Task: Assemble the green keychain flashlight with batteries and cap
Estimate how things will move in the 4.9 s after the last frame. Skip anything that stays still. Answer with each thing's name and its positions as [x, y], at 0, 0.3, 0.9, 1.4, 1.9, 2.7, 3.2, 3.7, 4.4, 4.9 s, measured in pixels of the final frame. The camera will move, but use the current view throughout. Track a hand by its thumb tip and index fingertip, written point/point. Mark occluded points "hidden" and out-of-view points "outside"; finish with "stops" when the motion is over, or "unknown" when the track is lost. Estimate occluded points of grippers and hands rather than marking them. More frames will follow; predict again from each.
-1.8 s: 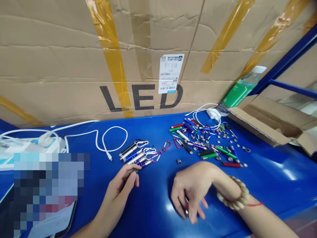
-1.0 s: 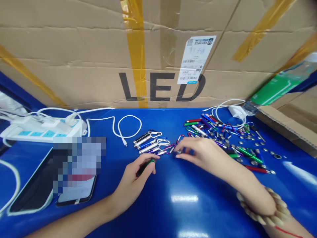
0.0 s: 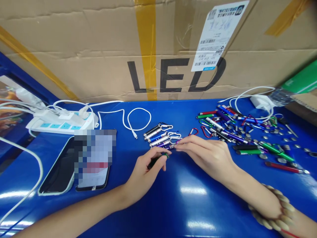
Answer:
green flashlight body: [158, 159] [159, 158] [162, 162] [164, 167] [163, 166] [161, 162] [164, 167] [163, 165] [163, 163] [160, 160]
small silver end cap: [175, 147] [174, 150] [174, 159] [176, 167] [174, 166] [173, 159] [175, 165] [174, 163] [172, 162] [171, 159]
left hand: [166, 155]/[170, 155] [166, 155]/[171, 154] [170, 162]/[171, 161] [172, 168]/[172, 172] [170, 165]/[174, 166] [170, 162]/[174, 164] [172, 168]/[167, 172] [170, 164]/[170, 169] [172, 165]/[175, 160] [168, 160]/[173, 158]
right hand: [185, 148]/[178, 149] [180, 150]/[178, 151] [176, 158]/[177, 158] [174, 171]/[176, 167] [172, 173]/[176, 170] [183, 159]/[175, 162] [174, 166]/[176, 168] [172, 164]/[175, 166] [171, 162]/[178, 167] [176, 162]/[174, 156]

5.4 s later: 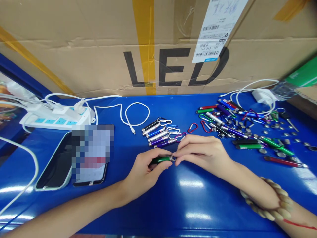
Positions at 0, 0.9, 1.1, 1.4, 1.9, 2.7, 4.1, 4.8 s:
small silver end cap: [173, 158] [174, 162] [173, 161] [172, 161] [171, 158] [202, 117] hidden hidden
left hand: [170, 161]/[174, 159] [169, 162]/[171, 169] [169, 161]/[171, 166] [169, 160]/[171, 165] [168, 160]/[170, 163] [168, 154]/[171, 151] [173, 160]/[173, 156] [172, 160]/[173, 155]
right hand: [178, 159]/[174, 160] [170, 165]/[175, 164] [169, 163]/[174, 162] [168, 163]/[175, 163] [170, 164]/[176, 161] [203, 117]/[207, 118] [223, 117]/[224, 113] [258, 119]/[269, 121]

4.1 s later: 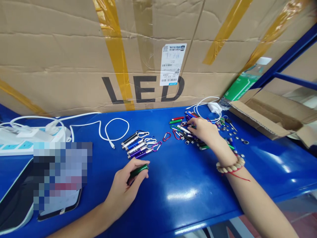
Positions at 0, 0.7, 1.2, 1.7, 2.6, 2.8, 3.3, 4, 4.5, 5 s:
right hand: [188, 126]/[188, 123] [211, 125]/[218, 126] unknown

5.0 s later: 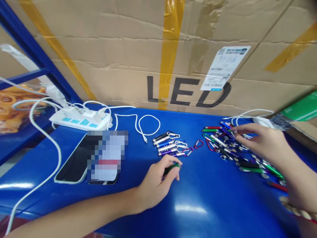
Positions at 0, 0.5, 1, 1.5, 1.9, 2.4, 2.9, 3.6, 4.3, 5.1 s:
green flashlight body: [171, 168] [170, 166] [169, 165] [175, 166] [177, 170] [177, 170] [173, 168] [171, 167] [174, 171] [174, 168]
small silver end cap: [233, 132] [206, 138] [189, 149] [185, 167] [185, 171] [182, 171] [183, 168] [181, 166] [184, 171] [183, 167]
left hand: [177, 166]/[181, 167] [173, 165]/[178, 164] [174, 165]/[176, 164] [178, 167]/[185, 165] [180, 171]/[189, 171] [180, 170]/[187, 167] [178, 169]/[187, 164] [176, 166]/[182, 170] [179, 171]/[184, 171] [178, 167]/[185, 165]
right hand: [234, 136]/[232, 133] [209, 140]/[204, 139] [191, 149]/[189, 149] [183, 167]/[184, 167] [182, 175]/[184, 173] [180, 178]/[183, 175] [178, 173]/[187, 177] [189, 168]/[182, 168] [186, 173]/[185, 173] [185, 168]/[183, 169]

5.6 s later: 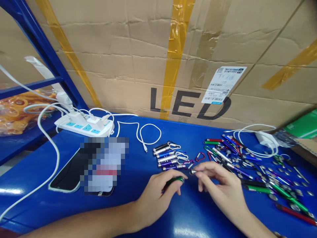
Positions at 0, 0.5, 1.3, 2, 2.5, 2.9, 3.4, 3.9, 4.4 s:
green flashlight body: [175, 180] [174, 181] [174, 179] [174, 177] [171, 177] [174, 177] [175, 180] [176, 187] [176, 184]
small silver end cap: [193, 171] [184, 180] [184, 179] [185, 177] [189, 172] [188, 174] [187, 181] [188, 188] [186, 186]
left hand: [179, 179]/[188, 179] [179, 181]/[184, 181] [178, 178]/[183, 183] [178, 176]/[183, 181] [178, 176]/[182, 177] [177, 176]/[184, 177] [180, 180]/[186, 183] [182, 189]/[186, 191] [179, 186]/[184, 187]
right hand: [195, 171]/[195, 171] [188, 184]/[186, 183] [190, 181]/[186, 181] [190, 179]/[188, 179] [191, 171]/[190, 172] [190, 171]/[188, 173] [189, 180]/[187, 183] [185, 191]/[189, 190] [183, 191]/[189, 188]

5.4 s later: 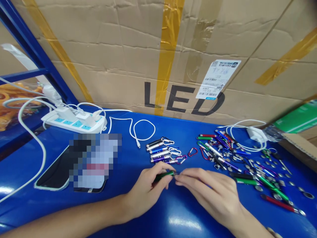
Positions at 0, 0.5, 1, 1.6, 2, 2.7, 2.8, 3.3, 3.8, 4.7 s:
left hand: [171, 175]/[175, 175] [170, 174]/[177, 177] [168, 171]/[170, 168] [174, 179]/[180, 173] [174, 180]/[178, 177] [171, 176]/[178, 177] [172, 176]/[177, 181] [170, 179]/[176, 178] [170, 177]/[175, 181] [175, 178]/[176, 178]
right hand: [186, 180]/[177, 178] [197, 193]/[177, 187] [189, 175]/[181, 177] [190, 177]/[182, 180] [190, 177]/[185, 181] [182, 181]/[177, 181] [181, 179]/[176, 179] [183, 176]/[178, 176] [182, 177]/[178, 178] [179, 176]/[178, 176]

